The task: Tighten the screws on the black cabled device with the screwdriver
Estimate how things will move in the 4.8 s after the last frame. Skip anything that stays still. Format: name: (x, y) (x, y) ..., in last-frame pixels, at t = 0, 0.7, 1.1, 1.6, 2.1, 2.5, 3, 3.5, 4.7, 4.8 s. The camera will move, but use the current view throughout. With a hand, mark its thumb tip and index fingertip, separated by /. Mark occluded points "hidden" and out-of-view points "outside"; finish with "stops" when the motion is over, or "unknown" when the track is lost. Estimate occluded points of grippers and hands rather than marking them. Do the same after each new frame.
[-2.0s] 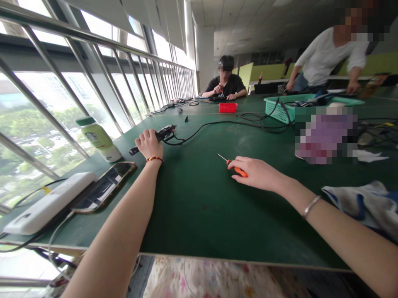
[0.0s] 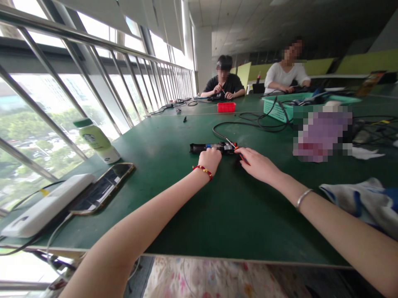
orange-handled screwdriver: (237, 150) (234, 149) (230, 154) (230, 155) (230, 155) (230, 155) (241, 150) (242, 151) (244, 146) (243, 147)
left hand: (212, 155)/(216, 157) (205, 153)/(208, 153) (213, 150)/(217, 150) (215, 147)/(219, 147) (205, 147)/(209, 146) (208, 155)/(210, 156) (214, 152)/(218, 151) (219, 149)/(221, 150) (217, 152)/(221, 152) (217, 153)/(220, 150)
right hand: (242, 160)/(235, 153) (238, 160)/(231, 152) (231, 164)/(225, 155) (231, 164)/(225, 155) (231, 165)/(225, 155) (231, 165)/(224, 155) (240, 153)/(238, 148) (242, 152)/(236, 155) (243, 150)/(243, 145) (242, 151)/(241, 146)

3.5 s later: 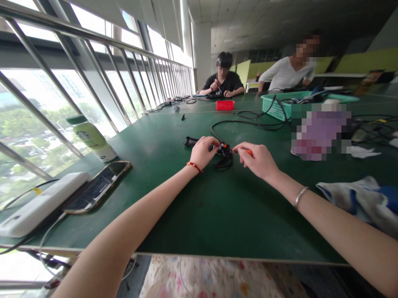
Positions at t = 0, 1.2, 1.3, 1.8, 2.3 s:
left hand: (217, 148)/(218, 149) (215, 151)/(219, 151) (214, 151)/(218, 148) (214, 152)/(210, 143) (215, 152)/(209, 144)
right hand: (239, 151)/(234, 154) (240, 148)/(240, 144) (239, 150)/(239, 145) (234, 156)/(232, 150) (235, 149)/(240, 152)

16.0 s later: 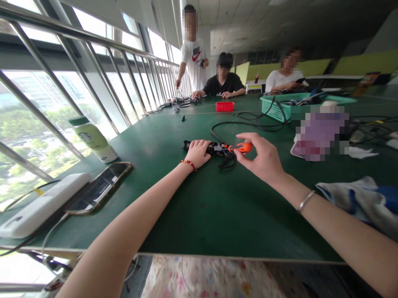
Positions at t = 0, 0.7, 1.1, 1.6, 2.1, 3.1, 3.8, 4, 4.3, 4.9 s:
right hand: (239, 152)/(237, 139) (238, 151)/(238, 142) (235, 153)/(237, 153) (239, 149)/(238, 152) (241, 147)/(240, 150) (241, 151)/(239, 135) (242, 146)/(242, 147) (245, 148)/(242, 135) (242, 150)/(240, 145) (244, 149)/(242, 136)

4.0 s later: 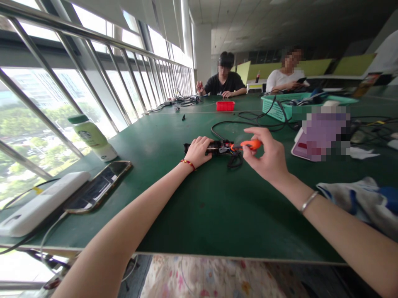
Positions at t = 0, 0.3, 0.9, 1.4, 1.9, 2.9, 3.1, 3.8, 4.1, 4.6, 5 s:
right hand: (245, 148)/(243, 134) (242, 149)/(240, 144) (244, 149)/(243, 135) (244, 150)/(241, 136) (242, 150)/(239, 136) (243, 150)/(241, 134) (239, 149)/(239, 145) (242, 149)/(241, 134) (241, 147)/(239, 146) (245, 150)/(243, 134) (245, 150)/(242, 133)

